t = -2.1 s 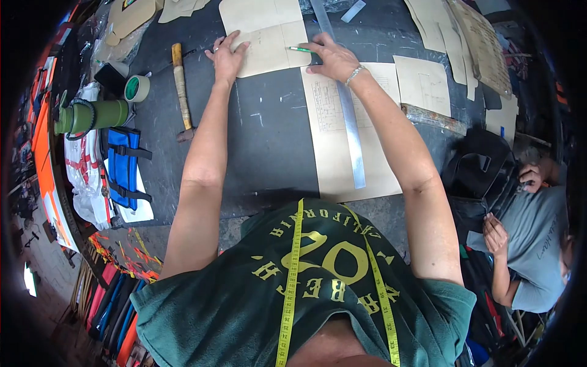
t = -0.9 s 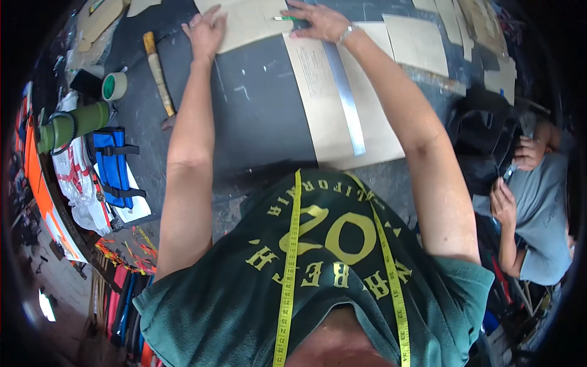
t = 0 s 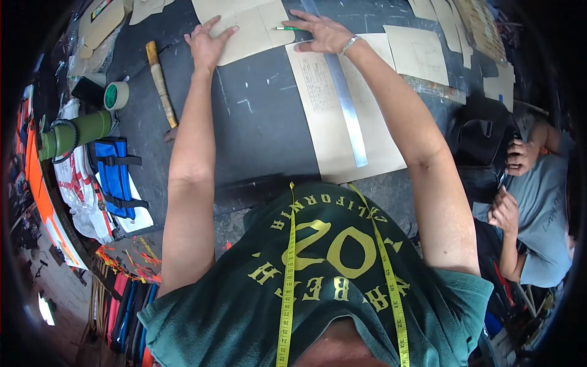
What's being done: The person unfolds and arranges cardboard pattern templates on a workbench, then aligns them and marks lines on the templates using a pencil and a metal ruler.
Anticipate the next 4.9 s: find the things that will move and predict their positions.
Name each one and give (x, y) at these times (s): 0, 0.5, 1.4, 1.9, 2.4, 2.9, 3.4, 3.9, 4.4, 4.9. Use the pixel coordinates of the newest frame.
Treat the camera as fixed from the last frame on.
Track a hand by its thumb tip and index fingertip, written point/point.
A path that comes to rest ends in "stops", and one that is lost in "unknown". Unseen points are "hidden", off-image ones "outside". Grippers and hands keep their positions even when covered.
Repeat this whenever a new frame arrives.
wooden-handled hammer: (161, 92) (161, 92) (161, 92) (157, 73) (186, 54) (195, 63) (202, 70) (212, 59) stops
green pencil: (288, 28) (289, 28) (276, 31) (270, 31) (271, 31) (271, 31) (271, 31) (271, 31) (344, 97) (449, 94)
left hand: (237, 29)/(218, 17) (238, 30)/(219, 16) (237, 29)/(219, 17) (177, 65)/(151, 61) (188, 57)/(182, 63) (193, 49)/(209, 49) (221, 41)/(216, 33) (237, 47)/(229, 31) (273, 142)/(266, 121) (286, 106)/(273, 85)
right hand: (297, 47)/(284, 23) (297, 48)/(284, 24) (299, 46)/(266, 20) (301, 47)/(258, 23) (301, 48)/(258, 23) (302, 49)/(259, 23) (302, 49)/(259, 24) (298, 48)/(264, 20) (339, 104)/(339, 95) (437, 88)/(427, 81)

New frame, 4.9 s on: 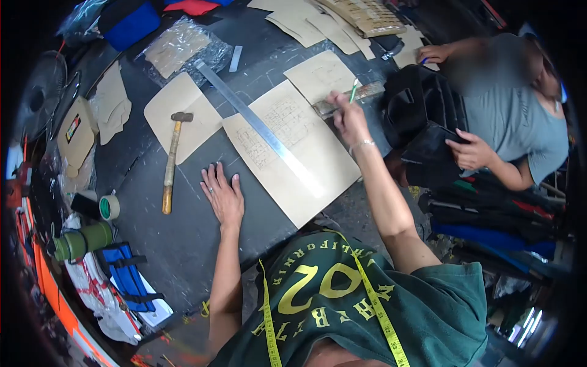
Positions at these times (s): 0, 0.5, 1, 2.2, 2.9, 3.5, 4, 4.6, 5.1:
green pencil: (353, 93) (372, 60) (364, 45) (306, 217) (363, 206) (296, 186) (259, 195) (259, 191) (254, 183)
folded rounded cardboard template: (334, 34) (334, 34) (337, 26) (282, 195) (268, 204) (213, 189) (228, 90) (226, 82) (234, 89)
left hand: (235, 176)/(219, 164) (234, 173)/(218, 163) (234, 174)/(218, 164) (261, 210)/(252, 193) (266, 217)/(251, 212) (193, 196)/(179, 193) (207, 90)/(198, 90) (211, 87)/(197, 89) (208, 91)/(199, 86)
right hand: (339, 95)/(331, 96) (359, 56)/(356, 54) (345, 39)/(346, 41) (300, 227)/(298, 226) (363, 210)/(358, 206) (303, 193)/(291, 184) (271, 199)/(260, 190) (274, 194)/(263, 185) (268, 186)/(259, 177)

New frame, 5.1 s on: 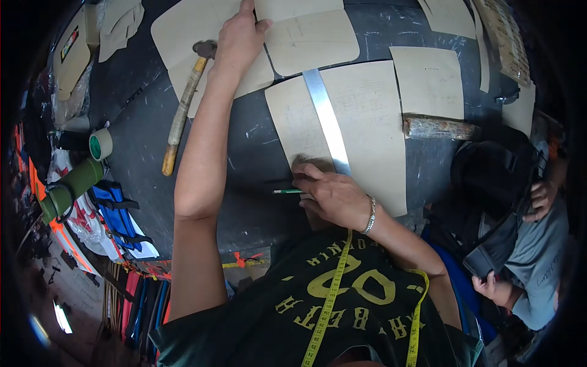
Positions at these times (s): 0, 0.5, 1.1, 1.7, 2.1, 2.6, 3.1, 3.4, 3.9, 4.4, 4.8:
green pencil: (289, 191) (289, 191) (289, 178) (392, 92) (393, 69) (391, 64) (389, 65) (389, 64) (389, 66) (390, 66) (415, 63)
folded rounded cardboard template: (307, 29) (306, 28) (304, 22) (302, 22) (302, 22) (301, 24) (301, 23) (302, 22) (302, 23) (302, 21) outside
left hand: (264, 22)/(252, 9) (267, 21)/(253, 7) (269, 21)/(249, 2) (270, 22)/(249, 2) (270, 22)/(247, 2) (268, 23)/(247, 3) (268, 23)/(248, 3) (269, 23)/(249, 3) (268, 22)/(248, 3) (269, 22)/(252, 7) outside/(261, 0)
right hand: (306, 204)/(299, 185) (306, 203)/(300, 187) (305, 185)/(303, 175) (374, 84)/(371, 77) (377, 58)/(377, 52) (375, 54)/(373, 50) (373, 54)/(373, 49) (373, 54)/(373, 51) (374, 55)/(374, 53) (374, 56)/(373, 53) (403, 49)/(389, 46)

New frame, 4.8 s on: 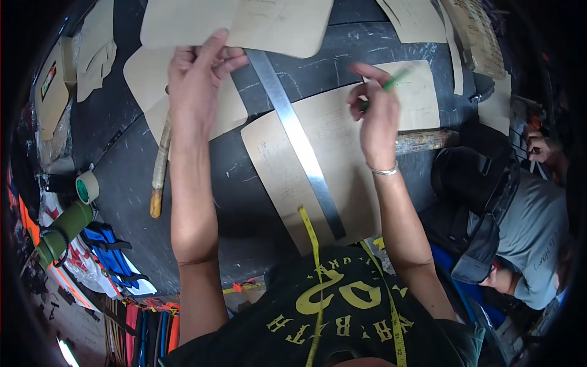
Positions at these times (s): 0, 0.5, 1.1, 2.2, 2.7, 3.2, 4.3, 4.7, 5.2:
green pencil: (385, 88) (386, 62) (385, 38) (392, 77) (416, 74) (388, 209) stops
folded rounded cardboard template: (238, 20) (289, 54) (292, 59) (289, 56) (289, 55) (331, 11) (388, 31) stops
left hand: (223, 35)/(226, 40) (240, 63)/(234, 51) (247, 64)/(237, 62) (248, 60)/(231, 60) (243, 61)/(231, 63) (299, 6)/(292, 9) (353, 23)/(343, 4) (353, 24)/(341, 3) (353, 24)/(335, 0)
right hand: (372, 75)/(357, 72) (344, 53)/(348, 41) (376, 51)/(376, 50) (380, 69)/(378, 68) (397, 64)/(394, 65) (379, 203)/(382, 193) (367, 216)/(381, 199) stops

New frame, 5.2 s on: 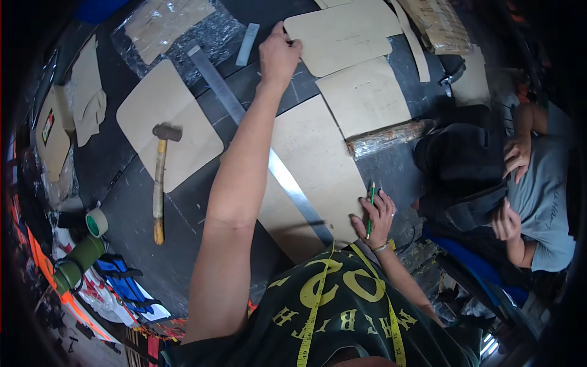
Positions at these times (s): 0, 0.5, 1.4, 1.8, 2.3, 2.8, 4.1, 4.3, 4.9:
green pencil: (371, 210) (370, 210) (370, 211) (370, 211) (370, 212) (394, 232) hidden hidden outside
folded rounded cardboard template: (339, 37) (330, 42) (249, 81) (250, 82) stops
left hand: (300, 42)/(282, 23) (284, 36)/(277, 21) (200, 97)/(188, 81) (201, 95)/(187, 80) (203, 132)/(180, 116) (239, 247)/(218, 239) (238, 265)/(219, 262) (238, 265)/(219, 262) (240, 268)/(223, 266)
right hand: (352, 217)/(362, 200) (353, 216)/(362, 200) (353, 216)/(362, 200) (354, 216)/(363, 200) (354, 216)/(364, 200) (387, 231)/(387, 218) outside outside outside

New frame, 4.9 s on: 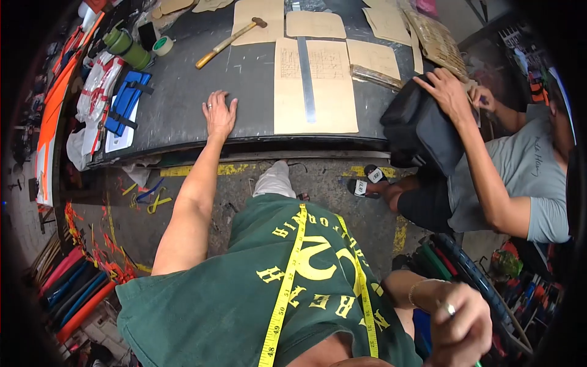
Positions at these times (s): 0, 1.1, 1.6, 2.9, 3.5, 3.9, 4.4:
green pencil: (463, 335) (305, 89) (325, 45) (311, 34) (307, 35) stops
left hand: (235, 101)/(225, 93) (279, 42)/(279, 31) (287, 38)/(289, 27) (288, 44)/(290, 31) (285, 42)/(283, 25) (282, 40)/(283, 29) (279, 38)/(283, 30)
right hand: outside (301, 89)/(303, 95) (314, 42)/(313, 44) (301, 35)/(310, 27) (296, 38)/(306, 28) stops

